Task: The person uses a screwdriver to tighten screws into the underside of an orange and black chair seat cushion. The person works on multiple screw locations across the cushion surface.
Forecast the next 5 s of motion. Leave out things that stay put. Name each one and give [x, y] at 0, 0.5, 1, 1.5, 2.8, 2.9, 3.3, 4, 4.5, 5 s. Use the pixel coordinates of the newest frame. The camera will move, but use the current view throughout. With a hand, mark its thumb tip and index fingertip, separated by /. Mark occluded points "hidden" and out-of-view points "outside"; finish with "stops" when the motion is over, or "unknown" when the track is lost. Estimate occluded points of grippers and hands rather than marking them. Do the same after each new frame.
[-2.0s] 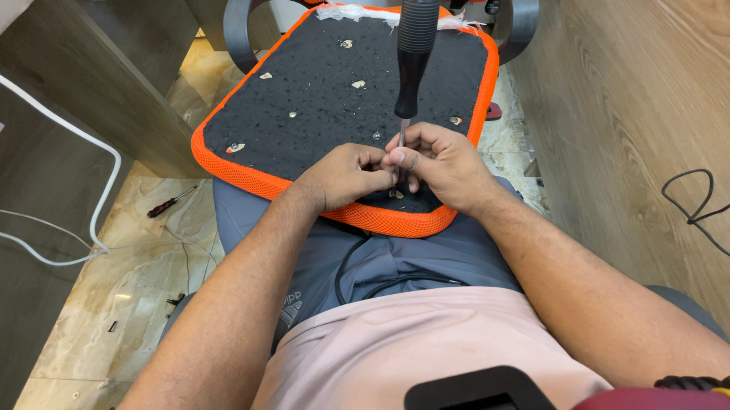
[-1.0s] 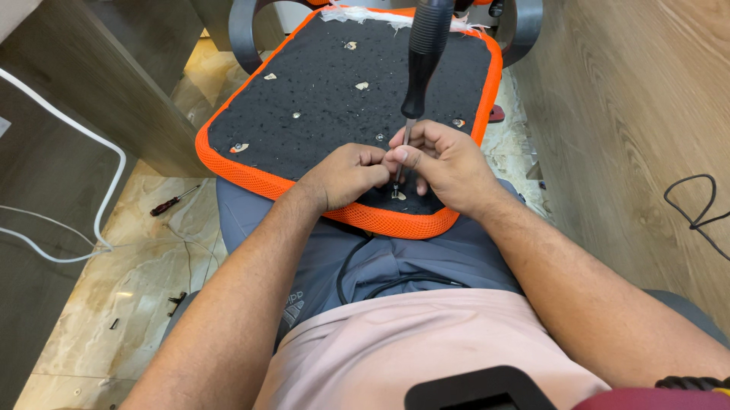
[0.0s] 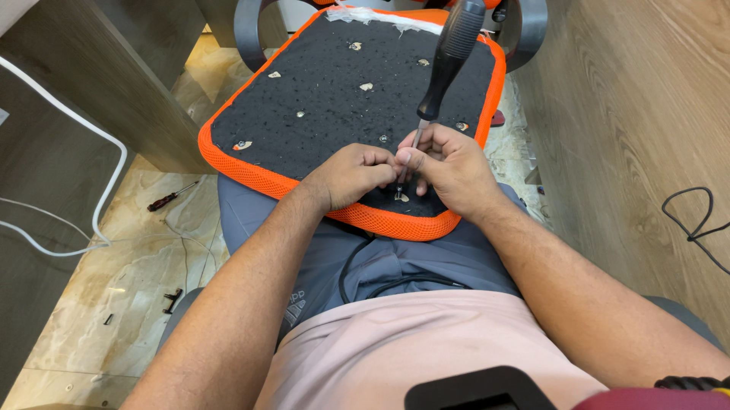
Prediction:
black-handled screwdriver: [433, 98] [415, 94] [390, 79] [412, 130] stops
left hand: [396, 175]/[400, 183] [413, 176]/[408, 186] [386, 139]/[386, 166] [369, 155]/[359, 167] stops
right hand: [405, 152]/[404, 149] [405, 143]/[391, 132] [396, 171]/[387, 156] [403, 199]/[393, 185] [394, 197]/[398, 189] [397, 197]/[397, 190] [400, 198]/[391, 187] [402, 198]/[395, 188] [396, 200]/[386, 192] [395, 199]/[389, 191]

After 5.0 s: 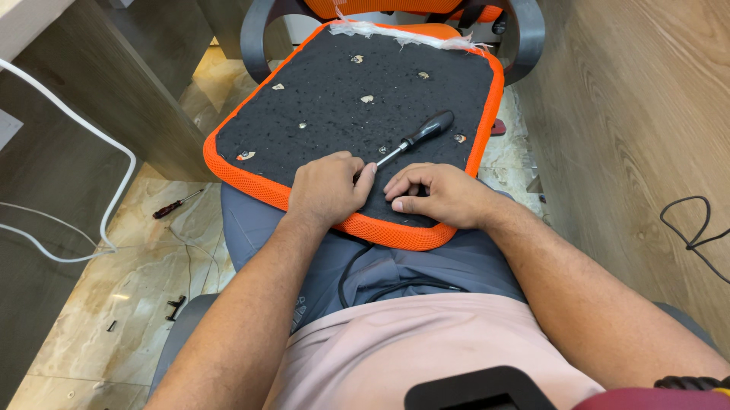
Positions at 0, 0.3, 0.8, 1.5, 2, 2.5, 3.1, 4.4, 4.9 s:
left hand: [371, 167]/[358, 181] [372, 166]/[359, 181] [372, 168]/[358, 184] [372, 168]/[357, 184] [372, 168]/[358, 182] [372, 168]/[359, 181] [373, 167]/[359, 180] [378, 154]/[362, 168] [388, 165]/[368, 180]
right hand: [393, 208]/[387, 200] [392, 207]/[385, 200] [396, 207]/[393, 196] [398, 208]/[392, 197] [391, 207]/[394, 203] [394, 210]/[392, 198] [395, 213]/[396, 197] [398, 198]/[403, 189] [401, 208]/[413, 195]

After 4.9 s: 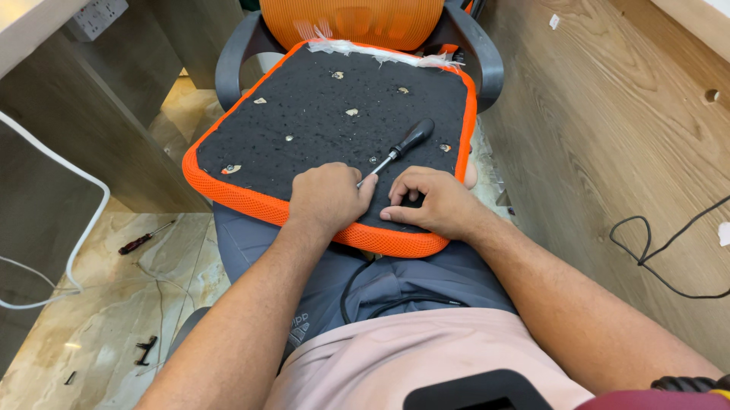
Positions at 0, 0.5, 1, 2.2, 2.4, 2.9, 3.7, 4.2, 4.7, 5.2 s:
black-handled screwdriver: [397, 151] [402, 152] [405, 152] [410, 152] [409, 151] [411, 154] [400, 147] [402, 127] [401, 107] [414, 89]
orange and black seat cushion: [342, 142] [344, 139] [343, 143] [332, 135] [333, 134] [338, 140] [344, 135] [350, 138] [354, 122] [369, 101]
left hand: [372, 178]/[352, 193] [383, 182]/[364, 194] [390, 183]/[371, 198] [399, 190]/[379, 200] [398, 189]/[381, 199] [399, 188]/[381, 200] [380, 177]/[361, 193] [387, 149]/[370, 168] [390, 134]/[370, 157] [402, 121]/[381, 143]
right hand: [386, 219]/[397, 206] [396, 213]/[406, 205] [409, 207]/[420, 206] [418, 206]/[430, 207] [416, 207]/[428, 204] [418, 213]/[432, 211] [418, 214]/[430, 215] [419, 168]/[460, 177] [427, 148]/[471, 157] [430, 132]/[474, 140]

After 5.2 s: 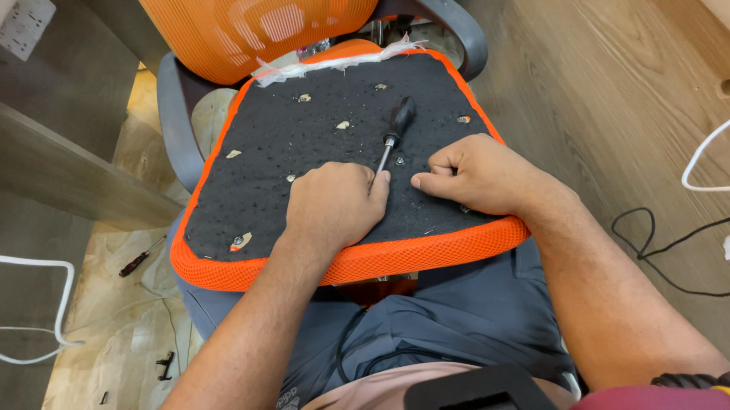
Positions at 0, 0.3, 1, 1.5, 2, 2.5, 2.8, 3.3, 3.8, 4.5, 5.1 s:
black-handled screwdriver: [392, 137] [395, 130] [409, 118] [424, 100] [415, 98] [398, 97] [397, 101] [388, 107] [390, 100] [395, 96] [397, 94]
left hand: [384, 176]/[366, 198] [393, 165]/[377, 187] [408, 159]/[389, 173] [407, 179]/[396, 167] [414, 191]/[402, 168] [410, 189]/[394, 166] [403, 190]/[390, 171] [403, 195]/[385, 181] [398, 194]/[388, 189] [401, 195]/[390, 192] [405, 193]/[393, 188]
right hand: [417, 183]/[467, 189] [415, 152]/[434, 162] [407, 127]/[404, 130] [420, 107]/[418, 104] [411, 110]/[413, 97] [399, 107]/[397, 94] [396, 116]/[396, 99] [391, 120]/[381, 103] [393, 101]/[376, 114] [403, 93]/[380, 107] [403, 98]/[383, 109]

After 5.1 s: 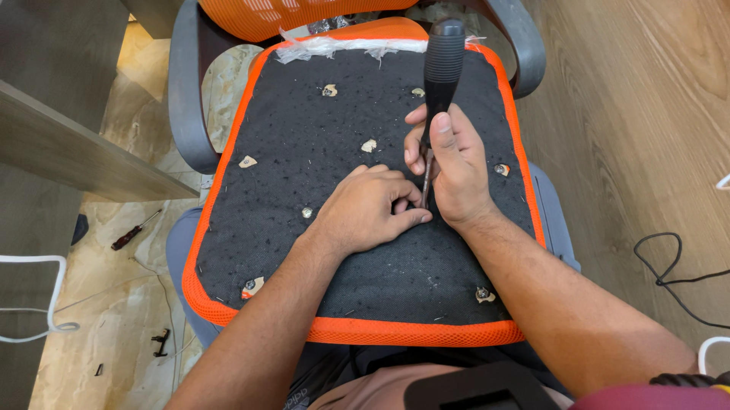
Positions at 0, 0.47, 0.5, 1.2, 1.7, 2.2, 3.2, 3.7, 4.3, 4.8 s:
black-handled screwdriver: [437, 108] [437, 112] [439, 113] [444, 120] [455, 117] [444, 107] [429, 113] [439, 104] [416, 113] [413, 111]
right hand: [445, 117]/[416, 122] [454, 111]/[419, 110] [458, 108]/[423, 108] [486, 94]/[438, 164] [503, 84]/[444, 145] [456, 104]/[429, 109] [445, 128]/[416, 125] [433, 123]/[412, 115] [427, 129]/[407, 118] [417, 136]/[403, 116]

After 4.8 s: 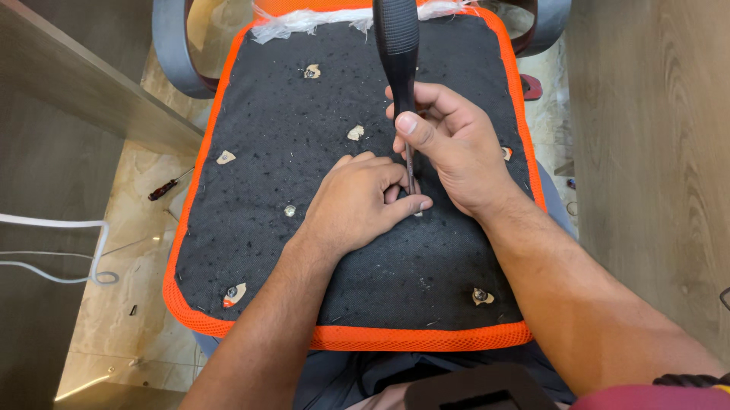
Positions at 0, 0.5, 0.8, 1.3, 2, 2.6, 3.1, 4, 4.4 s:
black-handled screwdriver: [403, 89] [399, 91] [403, 91] [408, 98] [418, 96] [417, 91] [416, 96] [417, 97] [411, 100]
left hand: [427, 209]/[401, 203] [422, 209]/[409, 202] [418, 211]/[408, 199] [420, 210]/[402, 201] [419, 210]/[397, 201] [421, 208]/[397, 200] [412, 207]/[408, 197] stops
right hand: [404, 120]/[394, 93] [402, 123]/[386, 95] [414, 124]/[392, 96] [419, 122]/[391, 98] [406, 131]/[404, 100] [420, 115]/[401, 89] [424, 119]/[401, 90] [409, 139]/[405, 106] [408, 151]/[404, 111]

